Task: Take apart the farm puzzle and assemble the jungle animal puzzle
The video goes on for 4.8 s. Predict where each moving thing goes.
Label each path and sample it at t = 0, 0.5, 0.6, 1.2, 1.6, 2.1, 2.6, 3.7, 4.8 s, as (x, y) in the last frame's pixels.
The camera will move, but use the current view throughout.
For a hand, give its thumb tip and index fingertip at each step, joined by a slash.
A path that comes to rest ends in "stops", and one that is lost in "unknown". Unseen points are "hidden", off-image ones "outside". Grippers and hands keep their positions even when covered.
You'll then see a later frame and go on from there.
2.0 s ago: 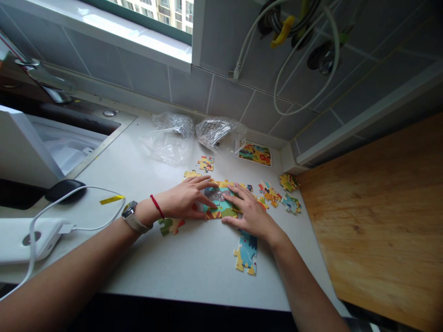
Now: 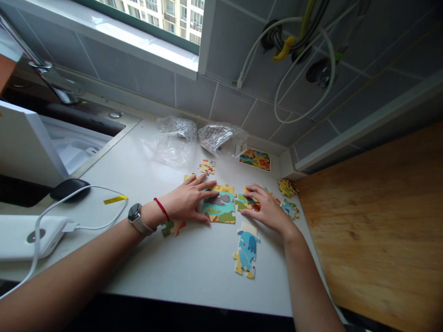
hippo and crocodile puzzle section: (219, 207) (216, 223) stops
green treetop corner puzzle piece: (167, 229) (167, 229) (167, 229) (167, 229) (166, 225) (181, 218) (181, 222) (233, 180) (228, 184)
left hand: (210, 225)/(219, 194) (211, 232)/(217, 211) (214, 219)/(218, 207) (165, 243)/(174, 220) (174, 232)/(180, 207) (181, 227)/(188, 200) (180, 234)/(189, 205) (241, 187)/(231, 188) (234, 189)/(229, 198)
right hand: (242, 210)/(241, 197) (245, 205)/(243, 193) (245, 205)/(243, 192) (234, 202)/(232, 189) (231, 206)/(228, 194) (228, 205)/(226, 194) (228, 206)/(226, 194) (244, 195)/(239, 194) (254, 188)/(253, 186)

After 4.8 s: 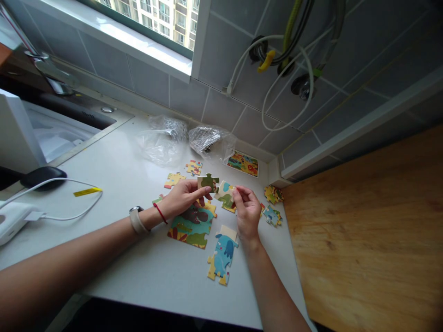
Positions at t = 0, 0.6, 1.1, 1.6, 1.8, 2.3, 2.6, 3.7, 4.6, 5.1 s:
green treetop corner puzzle piece: (208, 184) (211, 203) (210, 203) (209, 202) (210, 202) (210, 201) (210, 201) (208, 204) (209, 193) (198, 183)
treetop and blue cloud puzzle piece: (226, 196) (227, 194) (226, 194) (225, 193) (224, 194) (224, 193) (224, 193) (224, 198) (226, 196) (214, 184)
left hand: (213, 189)/(209, 198) (215, 210)/(208, 216) (216, 208)/(207, 214) (216, 208)/(210, 214) (216, 208)/(211, 214) (216, 207)/(210, 212) (216, 207)/(210, 210) (212, 213)/(204, 215) (194, 246)/(206, 237) (193, 254)/(196, 249)
right hand: (234, 190)/(235, 188) (235, 189)/(240, 190) (234, 191)/(240, 191) (232, 191)/(238, 188) (230, 193)/(235, 187) (230, 192)/(232, 186) (231, 192)/(232, 186) (217, 203)/(218, 197) (216, 195)/(226, 183) (202, 184)/(209, 178)

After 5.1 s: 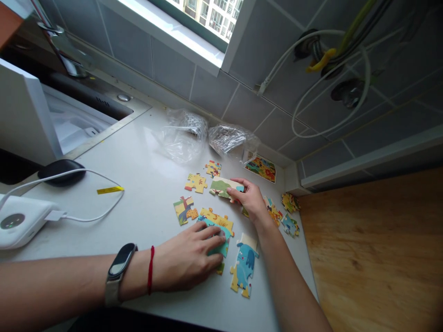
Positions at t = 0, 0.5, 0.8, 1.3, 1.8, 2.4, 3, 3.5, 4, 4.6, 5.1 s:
hippo and crocodile puzzle section: (215, 240) (209, 250) stops
tree trunk puzzle piece: (186, 210) (186, 210) (186, 210) (186, 210) (188, 207) (209, 205) (210, 208) (208, 210) (208, 208) (208, 208) (205, 211)
left hand: (220, 266)/(221, 260) (216, 232)/(218, 225) (197, 183)/(202, 173) (198, 194)/(194, 182) (186, 224)/(182, 199) (206, 197)/(211, 196) (209, 203)/(215, 196) (207, 202)/(213, 198) (209, 209)/(213, 199) (207, 207)/(210, 199) (203, 194)/(211, 185)
right hand: (225, 189)/(229, 181) (230, 190)/(232, 183) (234, 205)/(230, 199) (240, 205)/(236, 202) (227, 221)/(225, 212) (214, 246)/(211, 232) (213, 245)/(215, 234) (214, 232)/(209, 221) (212, 235)/(207, 223) (227, 214)/(225, 201) (231, 208)/(226, 197)

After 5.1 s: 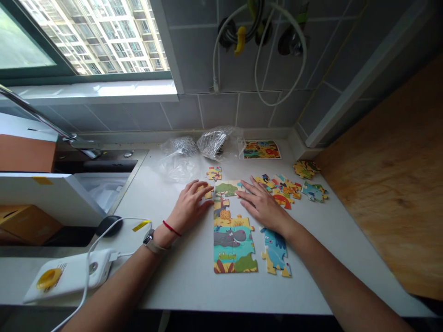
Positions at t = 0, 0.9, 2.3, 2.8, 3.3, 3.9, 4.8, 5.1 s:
orange leopard puzzle piece: hidden hidden hidden hidden hidden (273, 187) (291, 186) (292, 186)
left hand: (211, 200)/(215, 189) (213, 197)/(216, 188) (218, 206)/(223, 199) (220, 206)/(222, 200) (219, 206)/(222, 197) (204, 192)/(212, 185) (213, 199)/(221, 197) (215, 201)/(223, 200)
right hand: (242, 201)/(235, 193) (239, 203)/(231, 195) (239, 204)/(231, 195) (232, 208)/(222, 197) (237, 200)/(225, 192) (261, 181)/(252, 176) (290, 192)/(286, 180) (292, 192)/(287, 181)

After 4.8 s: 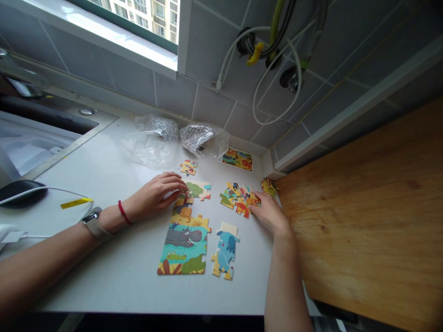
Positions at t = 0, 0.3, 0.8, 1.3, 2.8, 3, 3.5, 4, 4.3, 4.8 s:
orange leopard puzzle piece: (253, 198) (254, 198) (227, 192) (200, 208) stops
left hand: (180, 192)/(189, 192) (182, 194)/(190, 195) (186, 200)/(193, 201) (187, 212)/(194, 207) (187, 214)/(193, 212) (187, 214)/(195, 209) (174, 184)/(181, 177) (165, 185)/(175, 171) (166, 184)/(173, 172) (189, 202)/(197, 192)
right hand: (251, 203)/(251, 191) (252, 203)/(252, 193) (229, 190)/(229, 187) (205, 200)/(201, 197) (202, 212)/(201, 193) (204, 208)/(203, 193) (237, 183)/(232, 184) (243, 180)/(238, 181) (253, 178)/(247, 178) (237, 212)/(242, 200)

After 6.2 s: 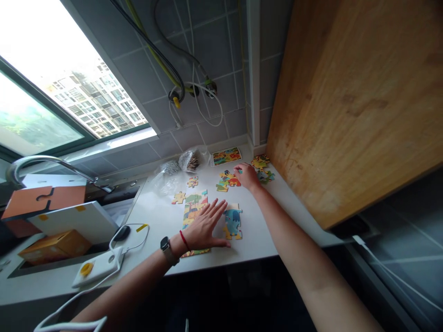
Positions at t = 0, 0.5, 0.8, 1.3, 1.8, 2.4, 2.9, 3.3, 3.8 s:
blue elephant puzzle section: (233, 221) (235, 211) (237, 205) stops
blue-grey puzzle piece: (265, 176) (265, 176) (265, 176) (265, 176) (261, 177) (257, 178) (254, 177) (246, 182) (207, 190)
left hand: (229, 247)/(228, 203) (237, 229)/(234, 200) (239, 223)/(237, 195) (217, 198)/(219, 190) (207, 203)/(212, 200) (206, 203)/(211, 202) (209, 205)/(214, 195) (210, 206)/(215, 198) (200, 190)/(203, 189)
right hand: (235, 170)/(232, 171) (234, 169)/(232, 171) (250, 156)/(249, 157) (275, 150)/(265, 152) (252, 168)/(259, 166) (252, 182)/(256, 174) (251, 182)/(253, 176) (242, 179)/(247, 175) (204, 184)/(205, 179)

